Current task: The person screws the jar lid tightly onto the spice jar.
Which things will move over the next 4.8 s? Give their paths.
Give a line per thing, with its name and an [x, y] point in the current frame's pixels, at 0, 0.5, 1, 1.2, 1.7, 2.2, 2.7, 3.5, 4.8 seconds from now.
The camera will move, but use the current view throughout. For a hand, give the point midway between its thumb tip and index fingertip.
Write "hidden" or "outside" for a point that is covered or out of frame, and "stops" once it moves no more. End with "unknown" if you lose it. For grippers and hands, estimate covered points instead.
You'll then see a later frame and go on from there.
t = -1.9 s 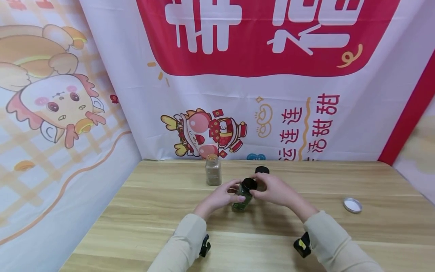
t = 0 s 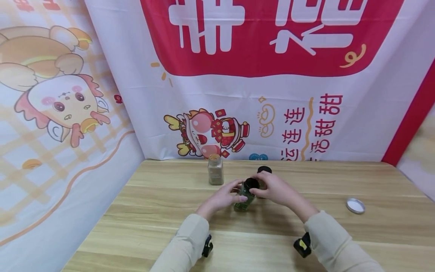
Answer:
black jar lid: [251, 184] [251, 184] [251, 184] [251, 184] [251, 183] [247, 183] [246, 181] [243, 178] [243, 178]
left hand: [244, 188] [244, 189] [244, 189] [244, 189] [244, 189] [241, 188] [241, 186] [238, 183] [206, 173]
right hand: [247, 185] [247, 185] [247, 184] [247, 184] [246, 183] [242, 183] [250, 174] [300, 158] [347, 195]

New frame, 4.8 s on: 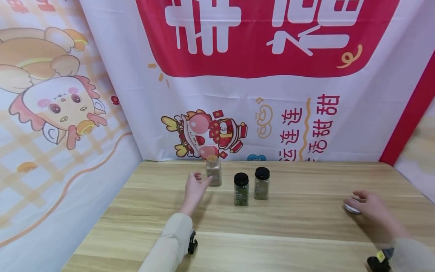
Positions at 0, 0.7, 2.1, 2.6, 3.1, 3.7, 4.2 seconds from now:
glass jar of beige spice: [213, 172] [213, 172] [213, 176] [213, 178] [212, 180] [213, 184] [214, 188]
silver jar lid: [351, 207] [353, 205] [352, 199] [350, 197] [343, 193] [326, 185] [311, 182]
left hand: [204, 175] [208, 168] [210, 170] [209, 172] [208, 175] [209, 178] [212, 180]
right hand: [345, 195] [347, 206] [348, 200] [343, 197] [337, 192] [320, 186] [307, 181]

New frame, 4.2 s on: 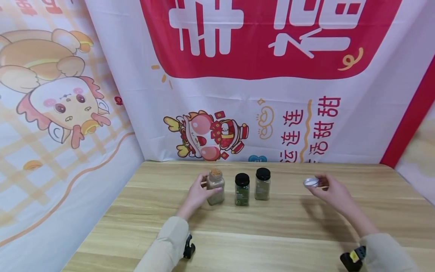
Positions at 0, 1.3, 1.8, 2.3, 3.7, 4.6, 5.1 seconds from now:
glass jar of beige spice: [215, 188] [221, 195] [222, 195] [224, 197] [229, 197] stops
silver jar lid: [311, 182] [290, 178] [284, 178] [277, 177] [269, 178] [257, 178] [250, 177]
left hand: [213, 180] [219, 186] [221, 188] [223, 190] [228, 190] stops
right hand: [308, 182] [286, 177] [280, 176] [274, 175] [265, 177] [255, 177] [247, 177]

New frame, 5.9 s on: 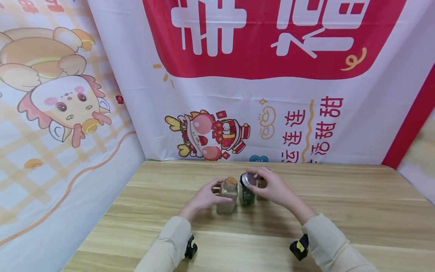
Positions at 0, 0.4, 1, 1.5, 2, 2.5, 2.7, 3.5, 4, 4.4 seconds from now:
silver jar lid: [249, 179] [244, 180] [234, 181] stops
right hand: [244, 179] [238, 180] [230, 180] stops

